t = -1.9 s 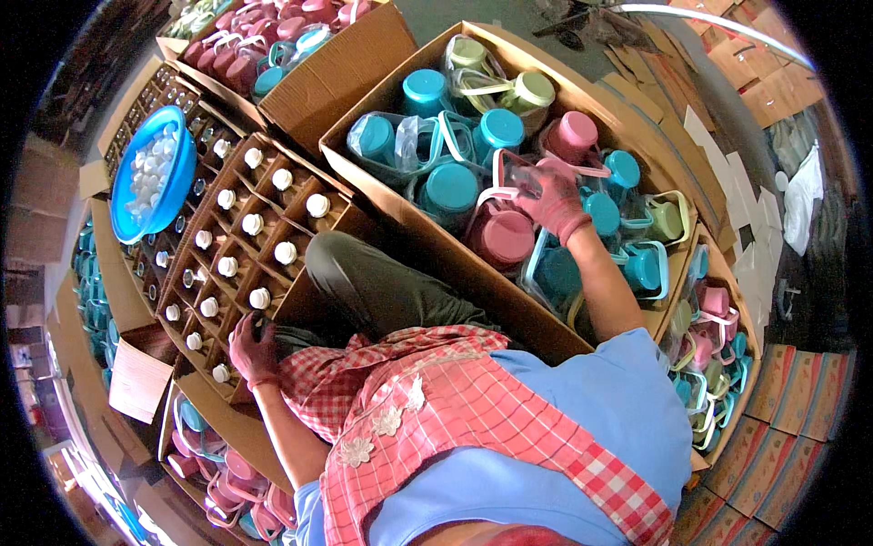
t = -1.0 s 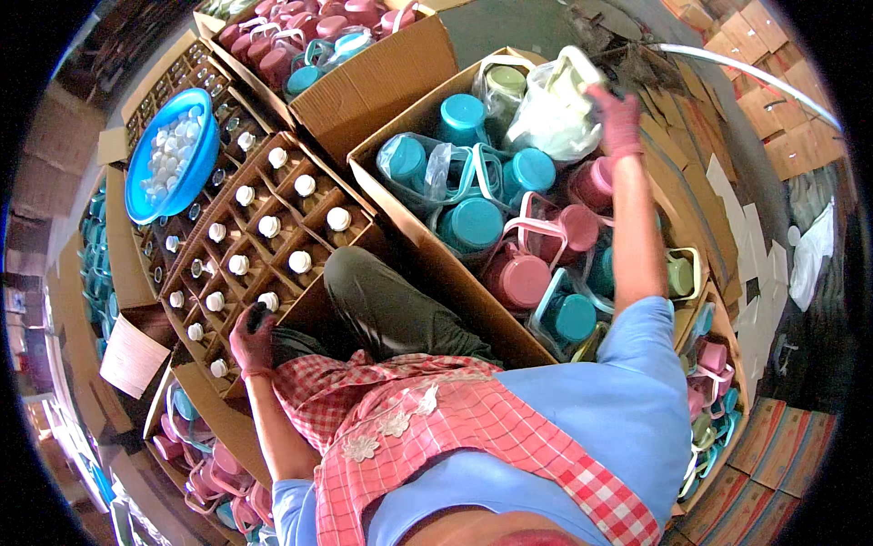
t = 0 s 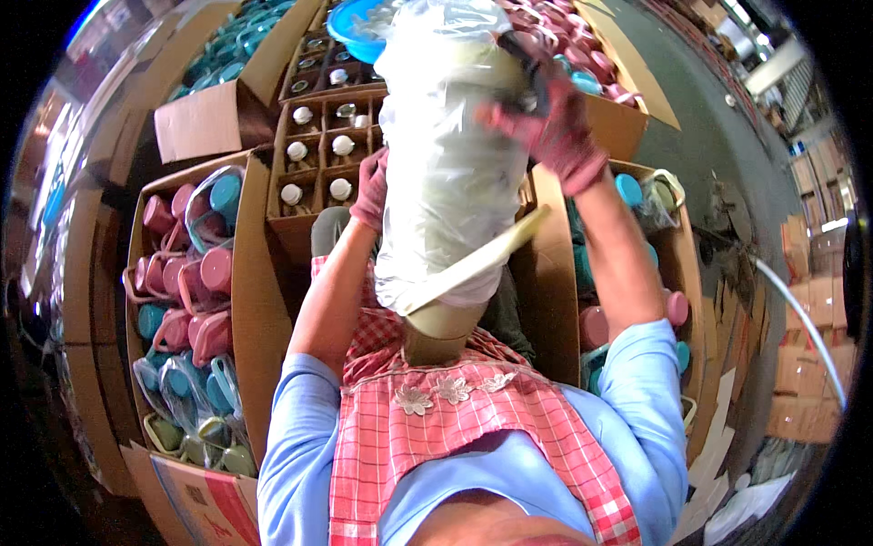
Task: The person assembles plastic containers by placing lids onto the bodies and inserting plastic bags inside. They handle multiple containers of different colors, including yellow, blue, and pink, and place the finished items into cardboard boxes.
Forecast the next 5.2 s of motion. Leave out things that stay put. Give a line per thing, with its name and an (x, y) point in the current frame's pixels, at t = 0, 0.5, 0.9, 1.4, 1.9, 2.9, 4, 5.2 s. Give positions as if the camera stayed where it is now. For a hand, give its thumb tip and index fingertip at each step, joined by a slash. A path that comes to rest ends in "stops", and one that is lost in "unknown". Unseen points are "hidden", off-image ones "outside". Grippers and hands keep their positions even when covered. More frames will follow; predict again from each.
green plastic thermos body: (447, 205) (427, 219) (437, 219) (355, 215) (375, 241) (375, 241) (428, 227) (408, 237)
pale yellow-green screw lid: (457, 57) (435, 95) (442, 106) (336, 100) (347, 93) (266, 87) (409, 86) (400, 112)
clear plastic bag: (447, 157) (558, 119) (607, 228) stops
silver glass thermos liner: hidden hidden hidden hidden (487, 186) (421, 32) hidden hidden
left hand: (382, 151)/(402, 151) (369, 192)/(381, 188) (388, 194)/(401, 193) (287, 129)/(299, 87) (305, 102)/(315, 92) (332, 57)/(334, 38) (355, 122)/(352, 59) (367, 170)/(378, 90)
right hand: (486, 104)/(510, 37) (632, 169)/(637, 154) (459, 89)/(468, 67) (394, 77)/(377, 85) (492, 197)/(489, 175) (480, 8)/outside (499, 49)/(454, 54) (484, 91)/(437, 95)

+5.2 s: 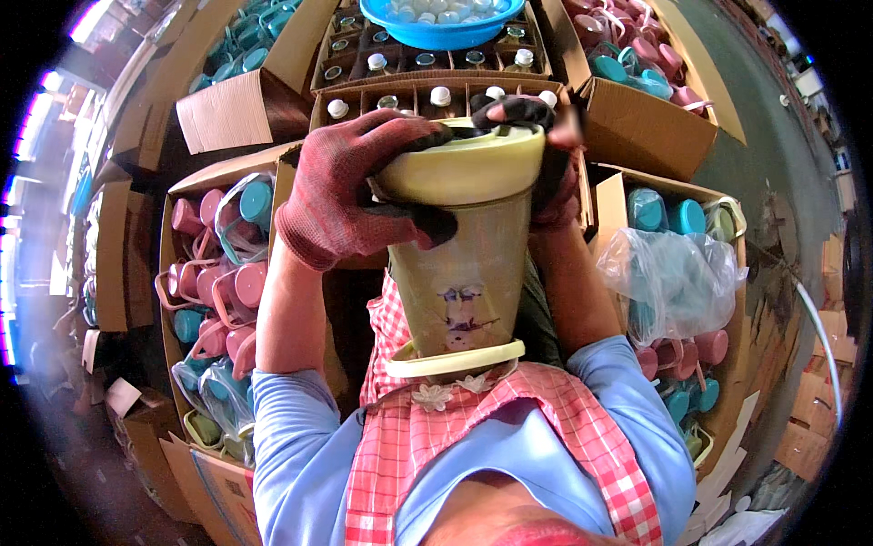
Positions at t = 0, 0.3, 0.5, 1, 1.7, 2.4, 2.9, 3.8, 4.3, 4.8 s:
green plastic thermos body: (461, 266) (452, 282) (464, 265) (458, 271) (494, 339) (517, 302) (542, 296) (491, 277) (506, 288) (506, 288)
pale yellow-green screw lid: (461, 158) (476, 162) (492, 154) (451, 169) (513, 279) (558, 215) (603, 217) (526, 186) stops
clear plastic bag: (671, 280) (671, 280) (671, 280) (671, 280) (671, 280) (671, 280) (671, 280) (671, 280) (656, 186) (516, 179)
left hand: (419, 241)/(432, 132) (472, 233)/(463, 132) (446, 197)/(441, 128) (396, 205)/(412, 137) (493, 159)/(529, 167) (494, 180)/(519, 194) (491, 201)/(500, 206) (422, 223)/(433, 207) (456, 129)/(440, 84) (411, 185)/(395, 158)
right hand: (570, 135)/(508, 124) (562, 121)/(501, 112) (576, 110)/(488, 81) (569, 108)/(471, 102) (566, 275)/(499, 263) (597, 221)/(579, 178) (601, 166)/(608, 157) (650, 232)/(666, 208) (575, 120)/(553, 110) (651, 267)/(644, 248)

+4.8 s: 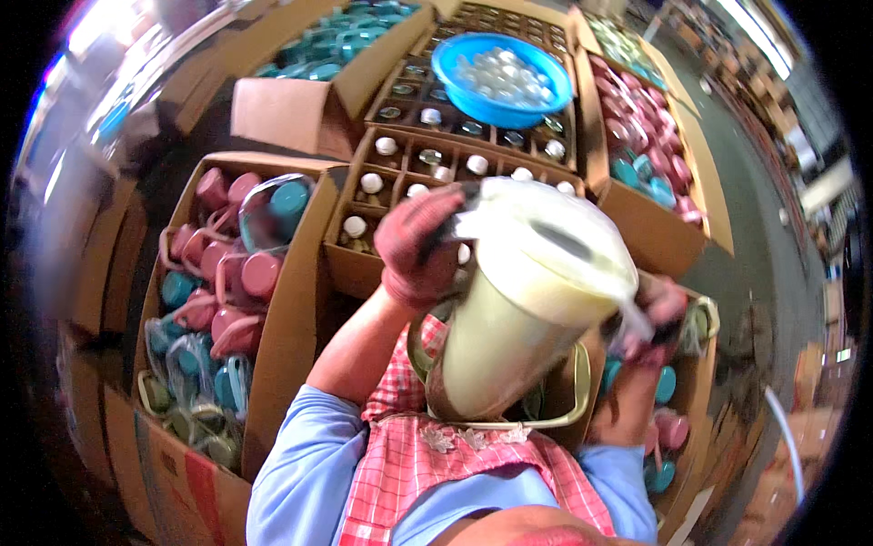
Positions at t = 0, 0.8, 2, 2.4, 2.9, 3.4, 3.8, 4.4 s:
green plastic thermos body: (505, 334) (504, 296) (690, 412) (681, 390) stops
clear plastic bag: (552, 232) (489, 184) (688, 398) hidden hidden hidden hidden hidden
green plastic thermos body: (697, 325) (697, 325) (697, 325) (697, 325) (684, 336) (740, 379) (556, 301) (524, 268)
clear plastic bag: hidden hidden (678, 338) (678, 338) (671, 344) (723, 358) (537, 241) (570, 190)
left hand: (462, 222)/(461, 195) (447, 260)/(442, 264) (521, 350)/(525, 343) (485, 337)/(489, 329) (485, 339)/(482, 330) (546, 324)/(549, 324) (491, 222)/(520, 228) (459, 206)/(482, 216)
right hand: (632, 327)/(628, 314) (538, 426)/(541, 415) (704, 424)/(708, 415) (690, 358)/(700, 355) (685, 331)/(700, 324) (779, 395)/(791, 401) (569, 446)/(580, 445) (653, 146)/(653, 136)

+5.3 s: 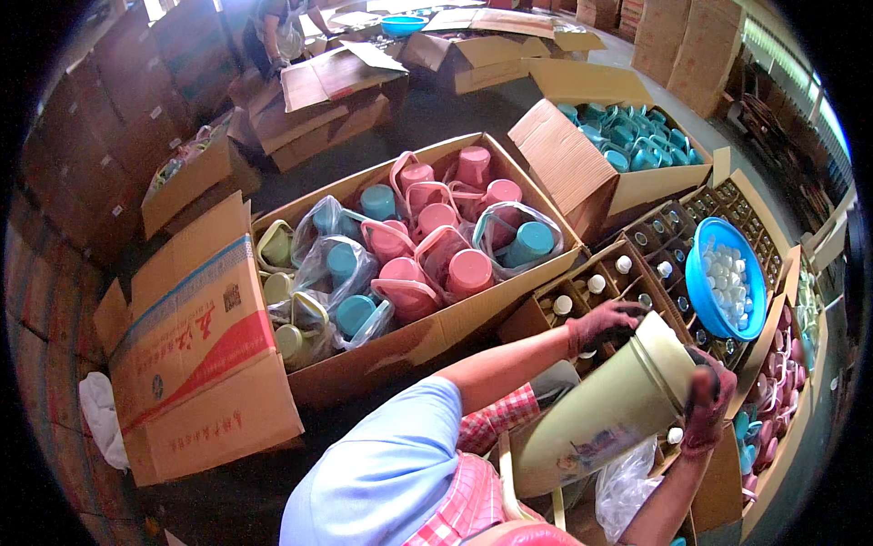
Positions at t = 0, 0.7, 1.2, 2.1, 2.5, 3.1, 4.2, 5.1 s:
green plastic thermos body: (593, 420) (621, 375) (629, 423) (629, 423) (629, 423) (635, 425) (625, 425) (625, 425)
pale yellow-green screw lid: (668, 358) (655, 297) (655, 275) (613, 233) (611, 237) (683, 268) (747, 268) (685, 363)
silver glass thermos liner: (654, 396) (654, 396) (648, 399) (720, 313) (677, 372) hidden (667, 383) hidden
left hand: (635, 326)/(651, 314) (635, 312)/(659, 278) (640, 258)/(637, 241) (655, 246)/(674, 251) (635, 257)/(658, 260) (651, 213)/(665, 218) (754, 222)/(752, 214) (671, 344)/(693, 321)
right hand: (704, 371)/(691, 356) (611, 355)/(613, 352) (638, 396)/(661, 381) (787, 332)/(791, 292) (686, 403)/(689, 348) (673, 395)/(678, 354) (749, 298)/(772, 265) (741, 396)/(730, 367)

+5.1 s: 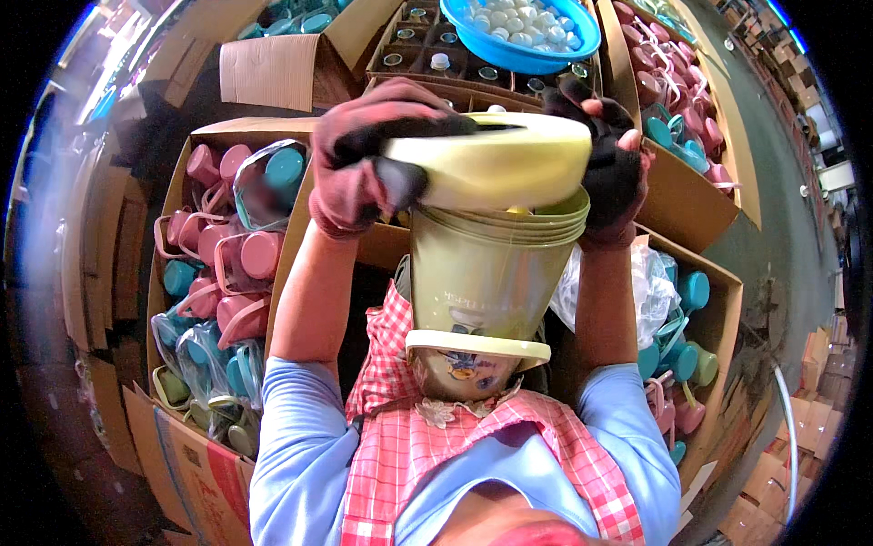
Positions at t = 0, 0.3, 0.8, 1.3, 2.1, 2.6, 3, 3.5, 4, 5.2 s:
green plastic thermos body: (484, 287) (485, 291) (480, 329) (485, 293) (477, 297) (489, 334) (519, 346) (473, 390) (506, 326) (437, 291)
pale yellow-green screw lid: (488, 158) (510, 197) (574, 187) (524, 193) (520, 198) (510, 225) (568, 255) (469, 310) (556, 220) (421, 173)
clear plastic bag: (638, 287) (638, 287) (638, 287) (638, 287) (638, 287) (638, 287) (638, 287) (638, 287) (638, 287) (600, 275)
left hand: (388, 193)/(438, 111) (433, 204)/(458, 131) (545, 251)/(557, 147) (506, 204)/(497, 143) (520, 247)/(526, 153) (444, 152)/(479, 162) (487, 209)/(511, 232) (448, 213)/(480, 236) (444, 269)/(447, 260) (380, 242)/(392, 232)
right hand: (626, 128)/(581, 102) (619, 168)/(567, 159) (633, 135)/(554, 88) (646, 161)/(554, 100) (637, 157)/(532, 128) (627, 270)/(576, 214) (584, 235)/(596, 211) (527, 339)/(494, 320) (545, 173)/(559, 163) (534, 236)/(555, 231)

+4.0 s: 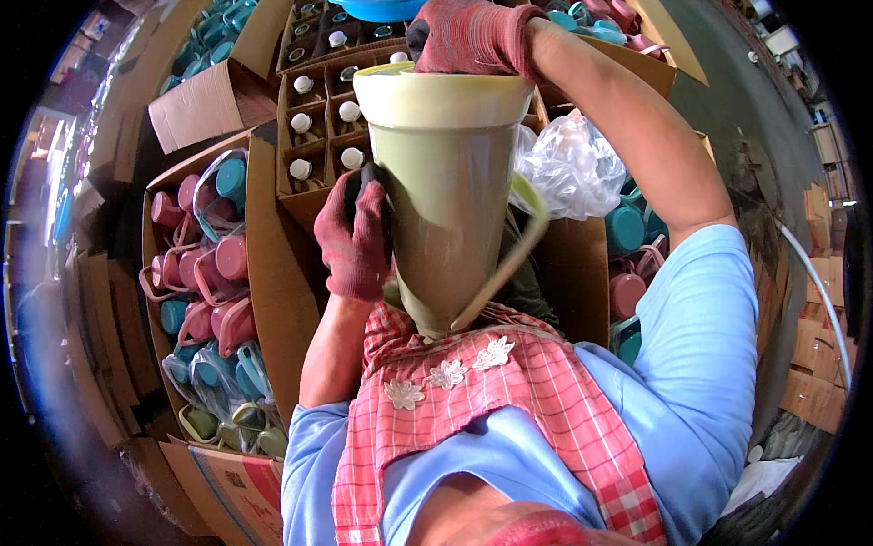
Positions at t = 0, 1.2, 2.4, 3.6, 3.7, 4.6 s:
green plastic thermos body: (443, 212) (382, 214) (418, 202) (557, 158) (590, 149) (705, 170)
pale yellow-green screw lid: (442, 96) (333, 120) (396, 99) hidden hidden hidden
clear plastic bag: (566, 167) (552, 168) (401, 46) (559, 132) (590, 134) (709, 167)
left hand: (365, 179)/(372, 177) (321, 194)/(329, 182) (302, 90)/(303, 77) (555, 301)/(572, 277) (549, 281)/(567, 238) (451, 203)/(451, 191)
right hand: (425, 69)/(440, 59) (474, 151)/(495, 142) (530, 52)/(502, 41) (557, 257)/(587, 239) (594, 258)/(625, 232) (669, 196)/(677, 189)

